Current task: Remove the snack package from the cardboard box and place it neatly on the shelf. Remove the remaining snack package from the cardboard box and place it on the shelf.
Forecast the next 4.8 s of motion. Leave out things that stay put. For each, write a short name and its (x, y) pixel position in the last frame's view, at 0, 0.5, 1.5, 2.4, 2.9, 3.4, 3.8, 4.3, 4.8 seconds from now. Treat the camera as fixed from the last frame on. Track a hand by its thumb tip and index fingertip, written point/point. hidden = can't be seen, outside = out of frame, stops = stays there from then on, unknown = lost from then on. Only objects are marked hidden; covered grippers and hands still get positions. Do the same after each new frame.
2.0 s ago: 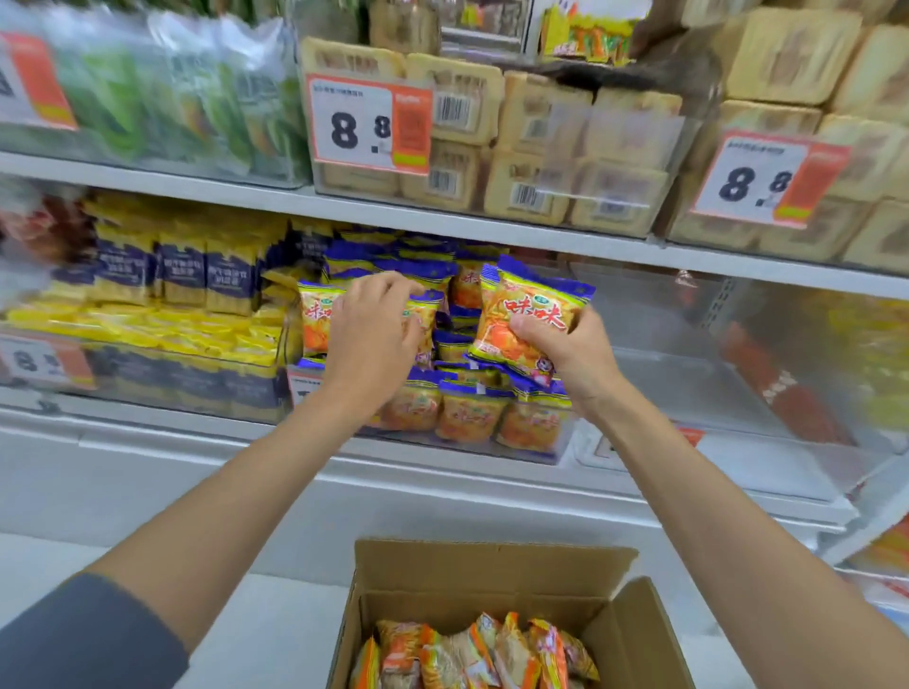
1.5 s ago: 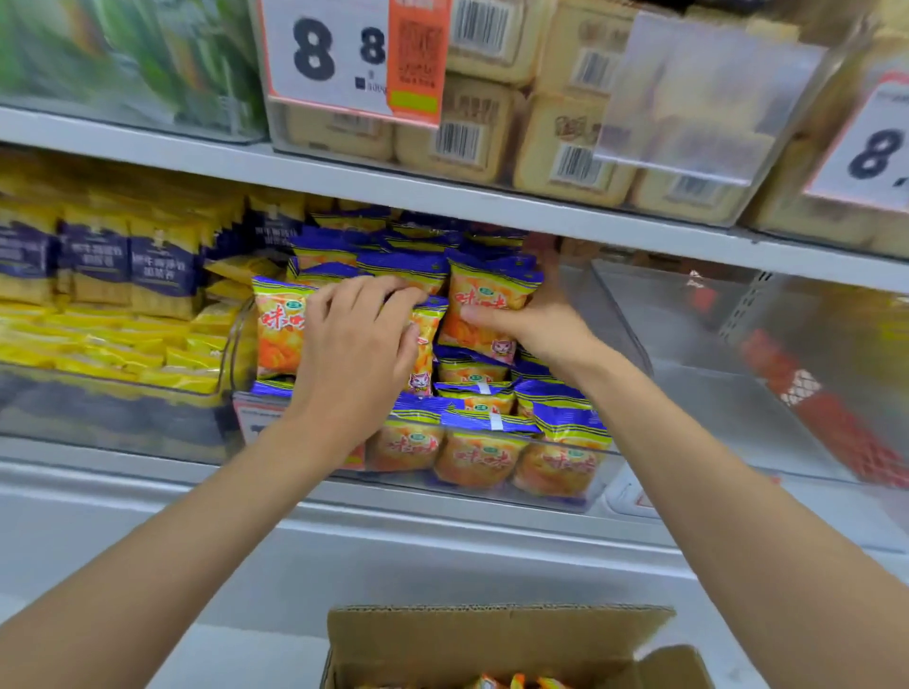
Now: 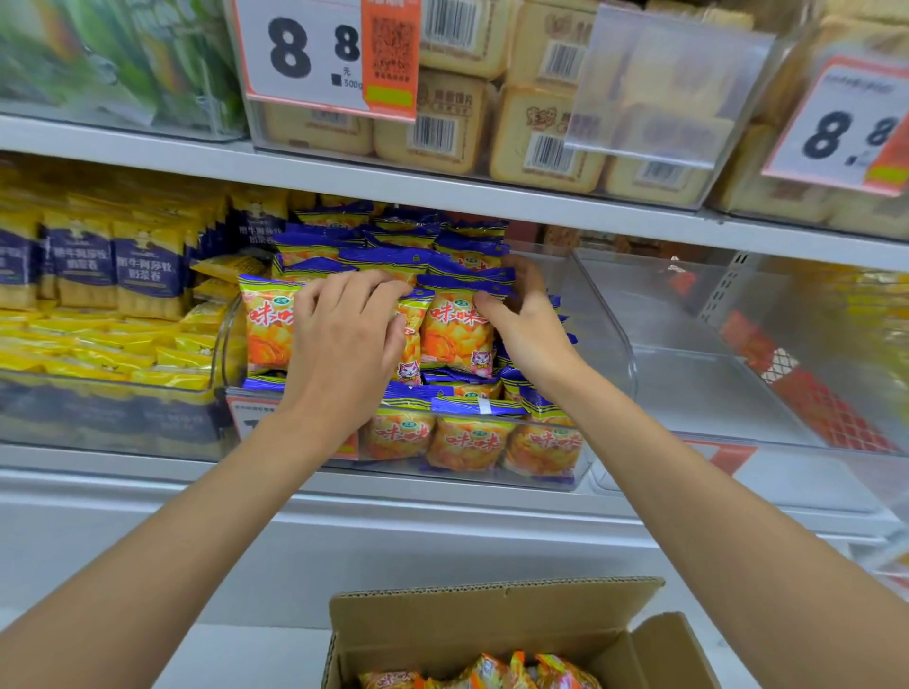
orange snack packet: hidden hidden hidden outside outside outside (461, 673) (456, 645) (493, 604)
orange snack packet: hidden hidden hidden hidden hidden hidden outside (552, 652) (542, 639)
left hand: (396, 311)/(399, 288) (396, 311)/(398, 288) (409, 327)/(401, 283) outside outside/(493, 664) outside/(523, 679) outside/(456, 664) (478, 686)/(453, 637) (552, 676)/(505, 608)
right hand: (475, 293)/(496, 257) (477, 293)/(504, 274) (464, 329)/(482, 286) outside outside outside/(522, 650) outside (586, 610)/(570, 598) (580, 589)/(568, 589)

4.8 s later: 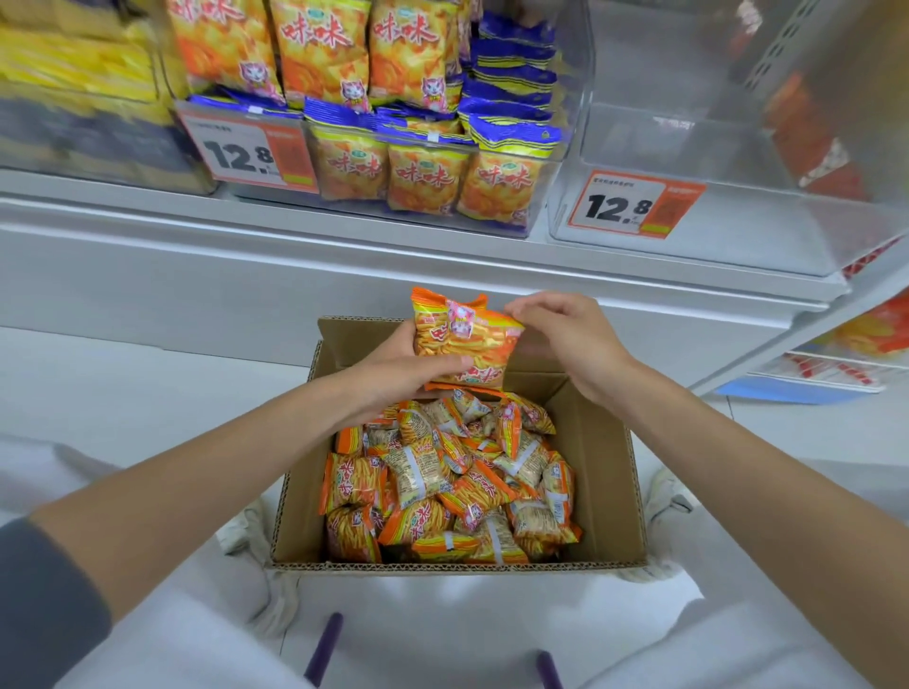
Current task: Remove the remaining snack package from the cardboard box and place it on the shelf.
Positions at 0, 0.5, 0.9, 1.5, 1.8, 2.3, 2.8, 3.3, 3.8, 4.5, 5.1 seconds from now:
orange snack packet: (438, 318) (419, 324) (433, 297) (575, 221) (746, 37) (600, 60) (590, 64) (609, 43) stops
orange snack packet: (476, 345) (479, 312) (465, 320) (583, 263) (721, 79) (595, 97) (583, 101) (604, 80) stops
orange snack packet: hidden hidden hidden hidden hidden hidden hidden hidden (509, 413) (419, 384) (376, 404)
left hand: (474, 362)/(453, 328) (464, 335)/(450, 317) (469, 323)/(466, 315) (585, 263)/(577, 237) (613, 50)/(588, 24) (587, 55)/(584, 16) (595, 49)/(585, 12) (608, 67)/(583, 52) (409, 370)/(398, 371) (424, 389)/(402, 369) (382, 422)/(362, 368)
right hand: (511, 311)/(500, 310) (491, 314)/(499, 290) (466, 337)/(505, 343) (575, 284)/(595, 220) (702, 98)/(742, 50) (577, 118)/(585, 90) (577, 96)/(609, 72) (672, 83)/(681, 72) (495, 415)/(505, 387) (454, 394)/(454, 369) (437, 485)/(421, 445)

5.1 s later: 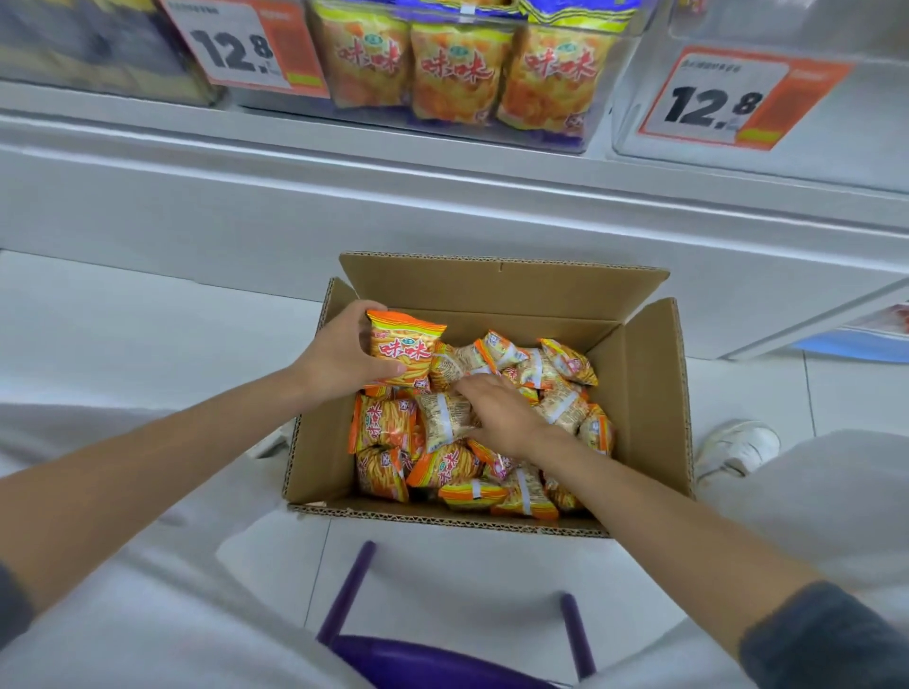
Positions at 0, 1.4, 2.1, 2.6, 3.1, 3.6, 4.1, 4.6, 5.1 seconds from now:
orange snack packet: (402, 348) (508, 236) outside outside outside outside stops
orange snack packet: hidden (542, 257) outside (690, 13) (683, 12) outside stops
orange snack packet: hidden hidden hidden hidden hidden hidden (482, 391) (463, 348) (432, 372)
left hand: (408, 368)/(388, 309) (543, 250)/(528, 223) outside outside outside (502, 263)/(483, 276) (443, 358)/(434, 357) (458, 321)/(460, 338) (436, 379)/(426, 335)
right hand: (467, 431)/(452, 390) (517, 296)/(552, 144) (746, 4)/outside (672, 41)/outside outside (574, 305)/(562, 296) (480, 417)/(488, 385) (481, 372)/(470, 332) (495, 448)/(512, 415)

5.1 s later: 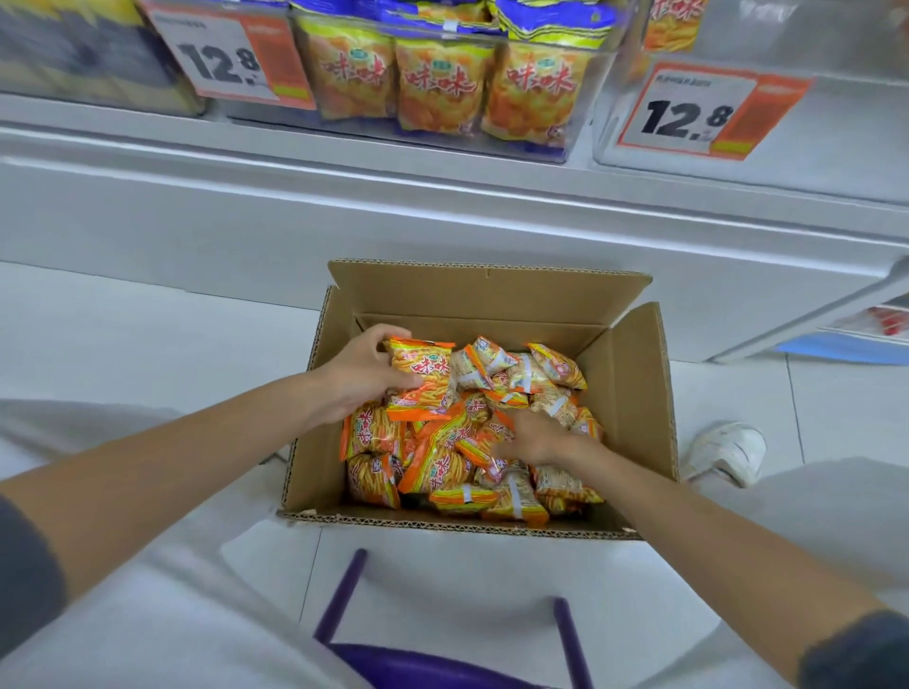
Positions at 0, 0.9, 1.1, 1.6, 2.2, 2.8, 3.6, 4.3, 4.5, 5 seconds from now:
orange snack packet: (420, 378) (423, 372) (415, 363) (437, 341) (394, 344) (438, 295) outside (680, 25) (684, 39) (679, 21)
orange snack packet: (484, 445) (475, 463) (472, 459) (432, 400) (407, 370) (451, 315) outside outside hidden hidden
orange snack packet: hidden hidden hidden hidden (465, 422) (509, 316) outside (709, 29) (740, 56) (695, 60)
left hand: (425, 385)/(415, 342) (420, 380)/(421, 352) (413, 370)/(414, 346) (468, 355)/(470, 344) (417, 367)/(395, 333) (467, 266)/(443, 251) outside outside outside outside
right hand: (485, 454)/(501, 420) (473, 460)/(497, 415) (475, 459)/(488, 417) (439, 397)/(435, 324) (457, 448)/(453, 431) (537, 293)/(517, 299) outside (702, 86)/(686, 0) outside (658, 6)/outside

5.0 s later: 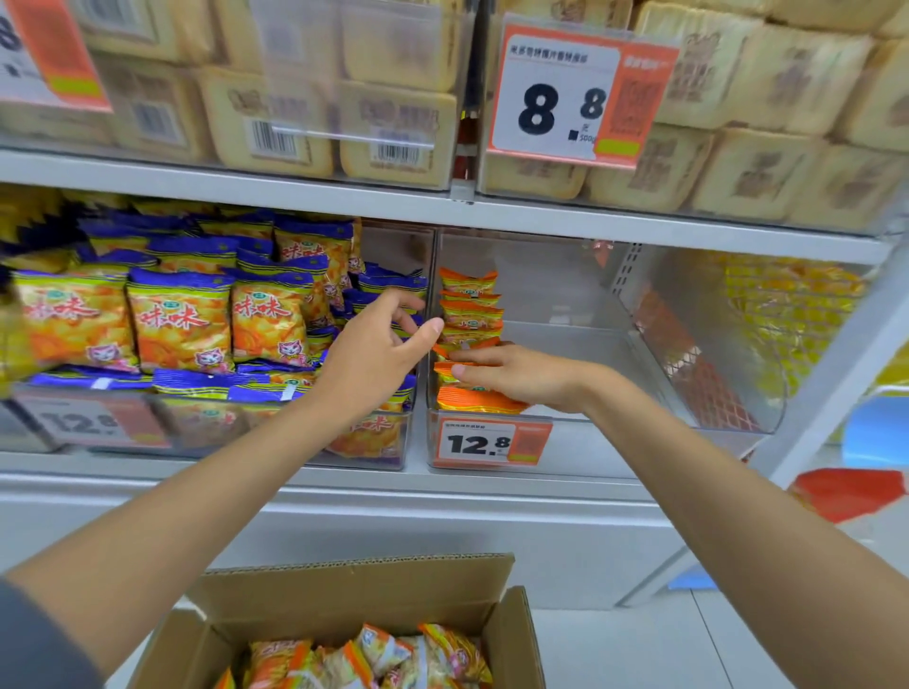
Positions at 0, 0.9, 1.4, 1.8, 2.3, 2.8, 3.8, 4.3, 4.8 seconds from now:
orange snack packet: hidden hidden outside outside outside outside (280, 670) (327, 608) (419, 558)
orange snack packet: hidden hidden hidden hidden hidden (343, 671) (360, 642) (405, 537) (483, 525)
left hand: (437, 315)/(423, 300) (422, 425)/(401, 433) (277, 669)/(270, 676) outside/(246, 686) outside/(293, 652) outside/(248, 669) (347, 675)/(326, 597) (321, 492)/(390, 530) (471, 554)/(469, 502)
right hand: (447, 369)/(443, 352) (474, 447)/(467, 434) outside/(354, 660) outside/(323, 674) outside/(310, 642) outside/(356, 622) (360, 584)/(387, 633) (439, 576)/(418, 492) (489, 500)/(477, 388)

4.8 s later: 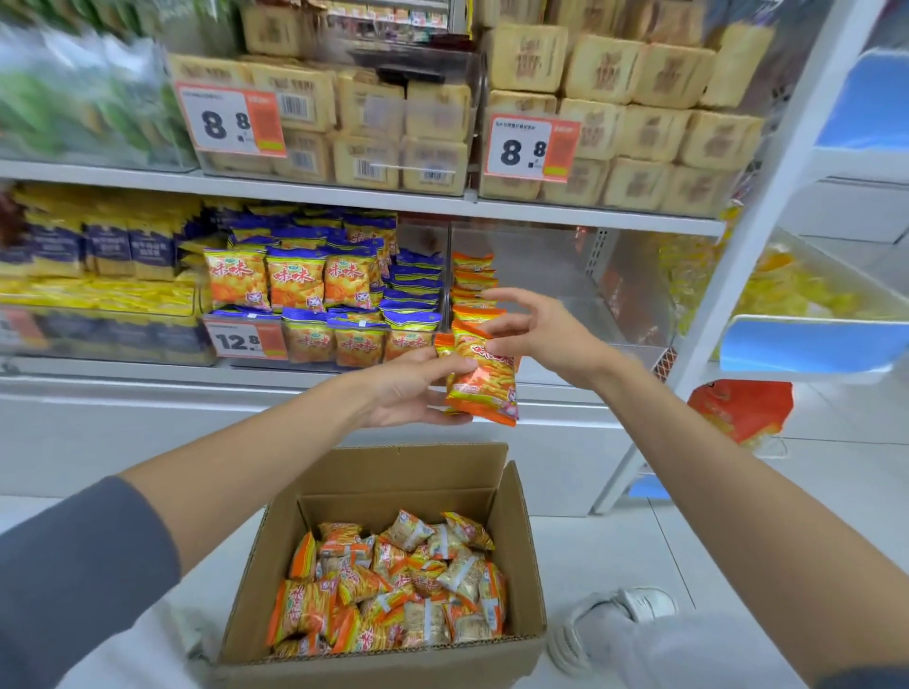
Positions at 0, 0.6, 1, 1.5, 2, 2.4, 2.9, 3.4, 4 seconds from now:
orange snack packet: (454, 367) (539, 277) (511, 277) (510, 277) (510, 274) stops
orange snack packet: (484, 372) (552, 288) (514, 292) (511, 292) (511, 289) stops
orange snack packet: hidden hidden hidden hidden hidden hidden (407, 519) (379, 543) (340, 515)
left hand: (478, 371)/(476, 363) (498, 266)/(486, 277) (461, 284)/(461, 279) (475, 279)/(467, 274) (474, 279)/(468, 272) (467, 296)/(449, 291) (368, 486)/(358, 478) (353, 510)/(346, 511) (344, 519)/(335, 497)
right hand: (487, 352)/(480, 302) (546, 288)/(544, 284) (509, 301)/(521, 274) (502, 301)/(520, 278) (505, 302)/(530, 271) (520, 308)/(515, 289) (428, 519)/(427, 492) (389, 549)/(392, 540) (399, 535)/(391, 514)

